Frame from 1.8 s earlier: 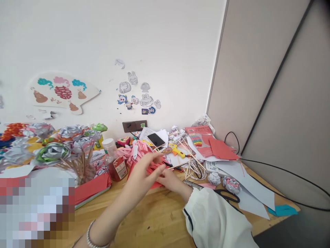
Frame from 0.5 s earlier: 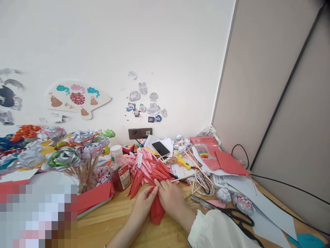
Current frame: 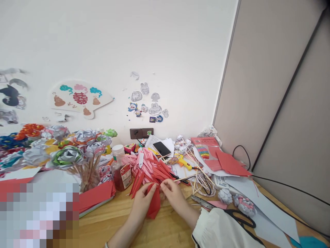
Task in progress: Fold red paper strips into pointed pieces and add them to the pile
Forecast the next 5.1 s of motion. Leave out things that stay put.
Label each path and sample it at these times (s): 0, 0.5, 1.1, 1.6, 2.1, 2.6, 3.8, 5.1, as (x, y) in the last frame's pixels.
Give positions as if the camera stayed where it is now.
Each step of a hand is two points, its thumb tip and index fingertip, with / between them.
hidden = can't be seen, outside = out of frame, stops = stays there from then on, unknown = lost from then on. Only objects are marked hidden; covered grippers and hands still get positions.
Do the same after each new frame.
red folded paper strip: (154, 203) (157, 205) (155, 207) (155, 212) (158, 208) (162, 210) (165, 203) (162, 207)
left hand: (157, 185)/(159, 185) (160, 187)/(164, 183) (156, 186)/(157, 193) (157, 190)/(159, 190) (157, 185)/(156, 195) (161, 187)/(160, 197) (164, 194)/(160, 194) (161, 193)/(160, 198)
right hand: (161, 184)/(159, 186) (160, 187)/(159, 194) (160, 187)/(158, 191) (158, 192)/(157, 198) (158, 192)/(158, 195) (159, 191)/(158, 194) (160, 189)/(159, 188) (161, 195)/(160, 193)

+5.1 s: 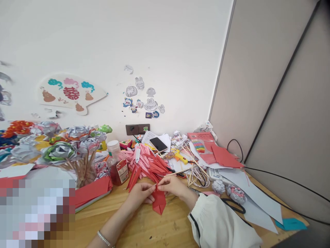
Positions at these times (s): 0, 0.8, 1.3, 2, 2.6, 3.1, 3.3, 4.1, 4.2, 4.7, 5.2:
red folded paper strip: (159, 200) (158, 203) (158, 205) (160, 207) (159, 201) (155, 181) (155, 181) (154, 182) (155, 183) (157, 188) (157, 191)
left hand: (158, 186)/(157, 192) (160, 188)/(157, 192) (160, 190)/(158, 194) (161, 192)/(157, 197) (159, 186)/(155, 192) (152, 178)/(148, 184) (153, 179)/(149, 183) (151, 177)/(151, 179) (152, 178)/(152, 180) (158, 184)/(156, 185) (158, 185)/(154, 189)
right hand: (157, 188)/(157, 187) (157, 189)/(157, 188) (157, 191)/(157, 189) (157, 191)/(156, 190) (158, 189)/(158, 191) (159, 179)/(160, 183) (160, 179)/(161, 181) (162, 177)/(158, 177) (162, 178)/(158, 177) (159, 183)/(157, 185) (159, 184)/(159, 188)

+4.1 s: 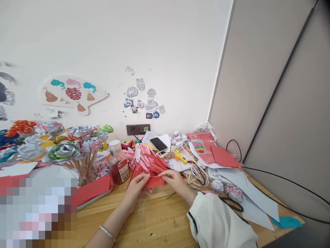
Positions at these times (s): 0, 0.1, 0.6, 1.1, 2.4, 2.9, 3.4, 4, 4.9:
red folded paper strip: (155, 181) (156, 182) (158, 187) (158, 190) (158, 185) (158, 185) (156, 199) (153, 180) (156, 181)
left hand: (151, 176)/(152, 178) (153, 177)/(152, 179) (158, 183)/(156, 184) (159, 183)/(155, 188) (156, 182)/(153, 187) (156, 182)/(150, 188) (159, 189)/(155, 197) (155, 181)/(150, 179) (153, 179)/(152, 179)
right hand: (162, 176)/(158, 176) (162, 177)/(158, 176) (160, 182)/(157, 184) (159, 183)/(159, 187) (164, 175)/(165, 182) (164, 176)/(164, 182) (159, 183)/(159, 188) (158, 184)/(157, 182) (163, 177)/(158, 177)

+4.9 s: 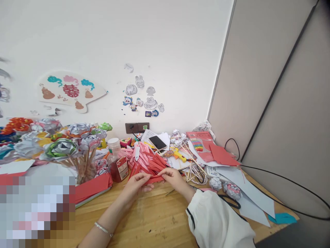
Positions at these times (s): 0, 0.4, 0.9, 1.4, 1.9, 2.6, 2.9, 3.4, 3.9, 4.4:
red folded paper strip: (155, 179) (155, 182) (155, 182) (154, 182) (156, 186) (156, 185) (155, 184) (155, 182) (156, 187) (155, 184)
left hand: (152, 177)/(151, 177) (156, 181)/(154, 180) (155, 178)/(153, 178) (154, 178)/(152, 177) (156, 180)/(154, 179) (157, 179)/(155, 183) (156, 179)/(153, 183) (153, 176)/(150, 181) (155, 183)/(155, 186) (153, 180)/(151, 187)
right hand: (161, 175)/(157, 175) (158, 180)/(155, 179) (157, 180)/(157, 181) (157, 180)/(157, 181) (155, 183)/(157, 187) (156, 181)/(158, 188) (156, 182)/(157, 189) (158, 180)/(157, 184) (158, 184)/(155, 187) (160, 181)/(157, 183)

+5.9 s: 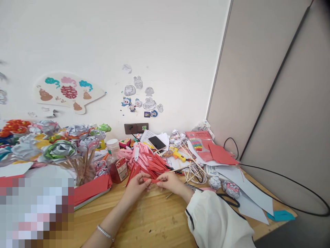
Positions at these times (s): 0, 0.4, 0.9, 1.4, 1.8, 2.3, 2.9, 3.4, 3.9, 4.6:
red folded paper strip: (153, 181) (153, 180) (153, 185) (152, 183) (152, 186) (152, 182) (151, 182) (150, 179) (149, 179) (145, 180)
left hand: (154, 179)/(151, 178) (152, 177)/(148, 183) (153, 178)/(152, 191) (150, 177)/(149, 185) (151, 177)/(148, 187) (150, 174)/(147, 188) (149, 174)/(146, 187) (154, 178)/(151, 194) (145, 172)/(145, 184) (138, 169)/(143, 172)
right hand: (156, 185)/(155, 183) (155, 184)/(156, 187) (155, 186)/(156, 193) (157, 184)/(158, 192) (157, 185)/(157, 194) (157, 182)/(156, 190) (156, 183)/(157, 191) (156, 183)/(157, 190) (155, 185)/(158, 193) (154, 185)/(155, 191)

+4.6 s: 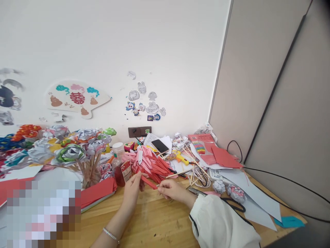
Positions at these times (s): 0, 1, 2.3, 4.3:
left hand: (143, 172)/(147, 175) (108, 191)/(110, 190) unknown
right hand: (158, 188)/(159, 194) (166, 175)/(165, 175) stops

